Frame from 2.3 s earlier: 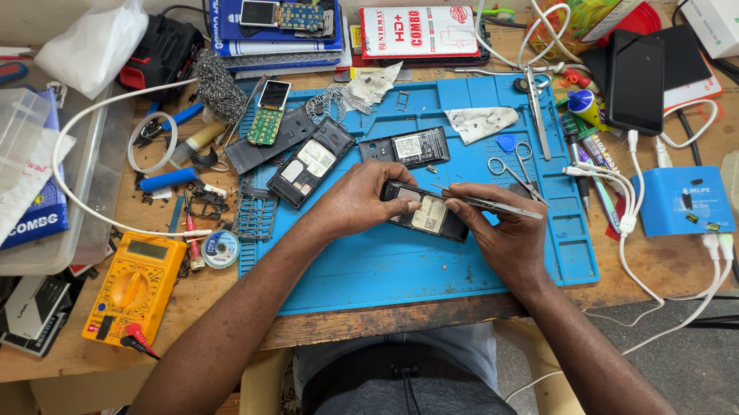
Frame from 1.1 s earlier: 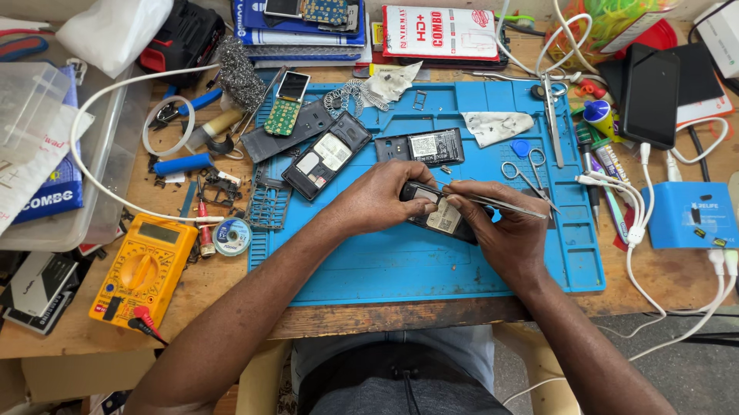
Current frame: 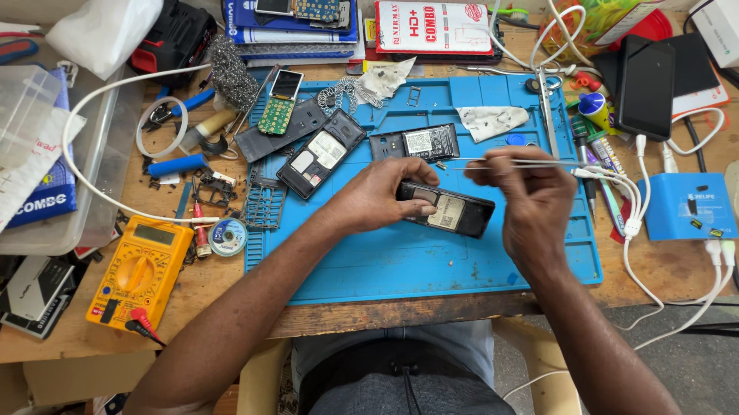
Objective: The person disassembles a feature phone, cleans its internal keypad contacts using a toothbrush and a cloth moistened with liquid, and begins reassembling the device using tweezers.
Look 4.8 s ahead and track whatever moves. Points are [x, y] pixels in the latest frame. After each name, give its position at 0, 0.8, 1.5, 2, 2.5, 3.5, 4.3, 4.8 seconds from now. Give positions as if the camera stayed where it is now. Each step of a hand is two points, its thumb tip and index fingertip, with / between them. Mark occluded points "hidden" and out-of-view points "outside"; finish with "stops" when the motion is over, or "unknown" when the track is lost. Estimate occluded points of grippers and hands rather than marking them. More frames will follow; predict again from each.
metal tweezers: [514, 165] [516, 206] [533, 195] [522, 191] [520, 196] [525, 198] [513, 164] [507, 187]
black phone rear frame: [446, 210] [447, 183] [502, 170] stops
phone front cover with keypad: hidden [437, 194] [457, 196] [442, 203] [438, 201] [363, 181] [363, 156] [363, 156]
blue phone circuit board with screen: [446, 211] [443, 185] hidden hidden [439, 232] [454, 212] [434, 209] [430, 209]
white keypad dome sheet: hidden hidden hidden hidden [446, 236] [477, 225] [454, 212] [450, 212]
left hand: [434, 213]/[434, 183] [427, 198]/[435, 145] [462, 245]/[480, 176] [457, 244]/[470, 180] [444, 235]/[453, 174] [367, 129]/[383, 117] [419, 232]/[431, 188] [416, 231]/[427, 188]
right hand: [495, 158]/[488, 160] [475, 224]/[487, 181] [505, 206]/[504, 182] [492, 202]/[484, 186] [496, 199]/[488, 182] [496, 221]/[493, 212] [519, 195]/[521, 165] [454, 210]/[449, 195]

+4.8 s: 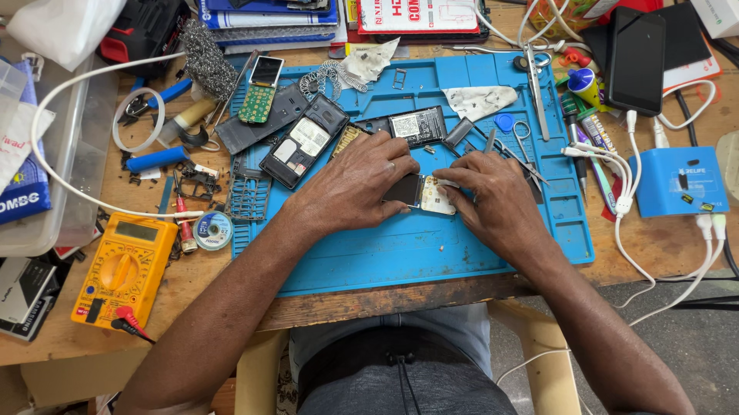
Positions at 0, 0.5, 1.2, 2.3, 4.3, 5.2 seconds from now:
blue phone circuit board with screen: [419, 193] [416, 188] [412, 177] [384, 172] stops
white keypad dome sheet: [439, 195] [447, 215] [473, 186] [426, 199] stops
green spray bottle: hidden hidden hidden hidden outside [126, 305]
purple toothbrush: [600, 175] [600, 175] [600, 175] [600, 175] hidden [322, 298]
left hand: [406, 216]/[415, 172] [403, 216]/[405, 175] [399, 207]/[385, 168] [406, 210]/[391, 140] outside outside
right hand: [443, 193]/[438, 178] [463, 225]/[464, 218] [490, 210]/[487, 194] [633, 167]/[640, 149] unknown

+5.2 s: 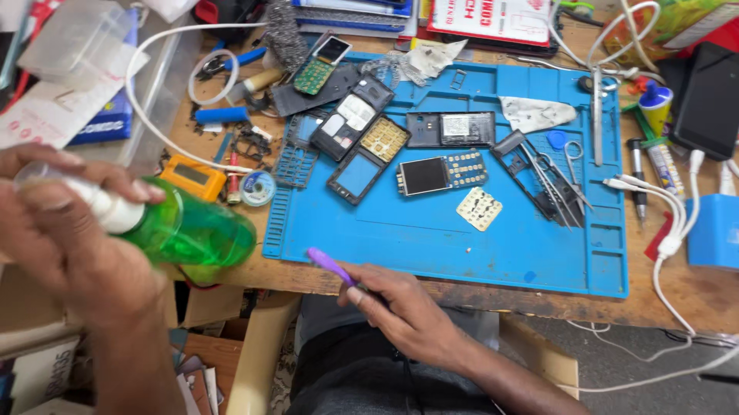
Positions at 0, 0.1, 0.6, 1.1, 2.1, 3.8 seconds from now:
green spray bottle: [179, 226] [179, 225] [177, 199] [155, 213] [150, 214] hidden
clear plastic bottle cap: [48, 184] [65, 182] [66, 192] hidden hidden hidden
purple toothbrush: [346, 278] [345, 269] [343, 234] [223, 200] [181, 243] [546, 236]
left hand: [47, 202]/[84, 190] [31, 189]/[65, 177] [71, 183]/[59, 170] [170, 234]/[39, 168] [182, 241]/[84, 172] [175, 133]/[96, 90]
right hand: [354, 293]/[334, 261] [350, 284]/[331, 257] [337, 251]/[324, 208] [237, 235]/[214, 164] [155, 250]/[141, 165] [539, 259]/[554, 211]

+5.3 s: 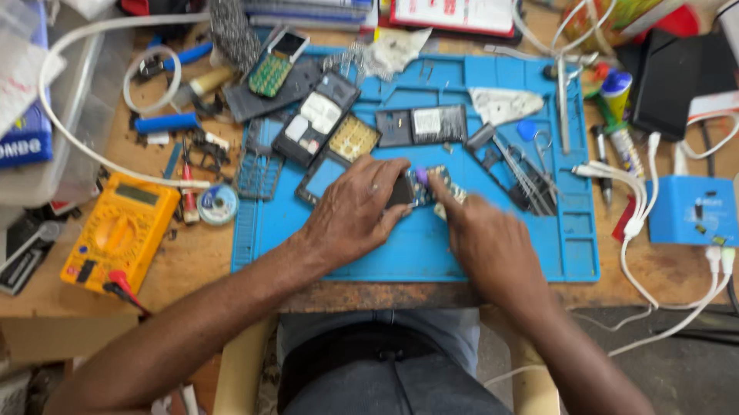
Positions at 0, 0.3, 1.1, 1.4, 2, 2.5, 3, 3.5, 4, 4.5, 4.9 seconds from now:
purple toothbrush: [432, 189] [429, 179] [431, 177] [448, 195] [455, 184] [456, 196] [440, 205] [431, 206] [429, 206] [432, 207] [433, 185]
right hand: [456, 215]/[432, 174] [457, 216]/[433, 170] [460, 212]/[436, 166] [474, 228]/[445, 176] [477, 215]/[457, 167] [482, 229]/[457, 179] [467, 235]/[439, 186] [462, 237]/[429, 189] [455, 236]/[425, 187] [459, 235]/[428, 189] [464, 224]/[437, 172]

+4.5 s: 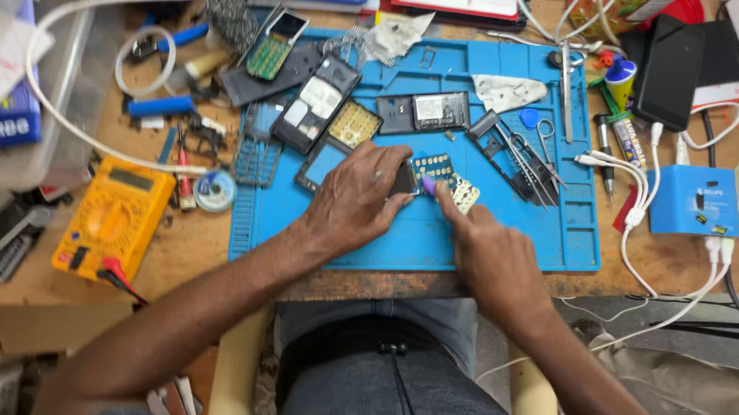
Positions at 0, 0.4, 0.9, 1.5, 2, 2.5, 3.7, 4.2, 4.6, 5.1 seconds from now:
purple toothbrush: [438, 196] [440, 174] [436, 178] [450, 177] [441, 174] [435, 174] [441, 170] [437, 178] [455, 177] [436, 176]
right hand: [464, 225]/[434, 177] [469, 214]/[445, 159] [468, 219]/[439, 164] [481, 212]/[453, 161] [473, 216]/[444, 164] [468, 218]/[437, 160] [475, 206]/[443, 159] [471, 215]/[441, 163] [480, 216]/[459, 165] [470, 217]/[443, 166]

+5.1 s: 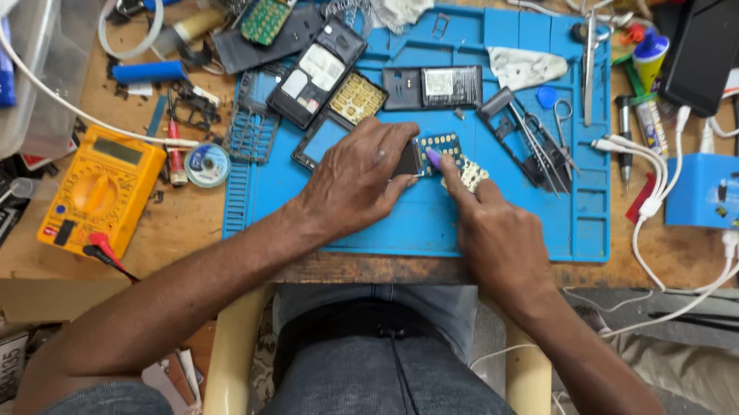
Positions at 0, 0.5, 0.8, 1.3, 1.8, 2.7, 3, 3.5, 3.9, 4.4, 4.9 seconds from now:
purple toothbrush: [440, 167] [433, 175] [435, 186] [433, 181] [435, 175] [457, 138] [476, 167] [451, 161] [457, 158] [450, 152] [569, 88]
left hand: [409, 186]/[412, 131] [411, 188]/[412, 135] [409, 184]/[411, 130] [409, 177]/[410, 122] [412, 180]/[413, 124] [408, 190]/[409, 136] [403, 190]/[416, 142] [406, 189]/[417, 148] [402, 188]/[414, 148] [400, 186]/[412, 146] [399, 187]/[412, 139]
right hand: [473, 210]/[447, 157] [460, 225]/[443, 165] [458, 232]/[441, 173] [457, 227]/[435, 168] [457, 218]/[435, 160] [475, 182]/[459, 127] [487, 205]/[475, 152] [478, 200]/[452, 145] [476, 199]/[456, 142] [474, 197]/[454, 140] [563, 90]/[571, 59]

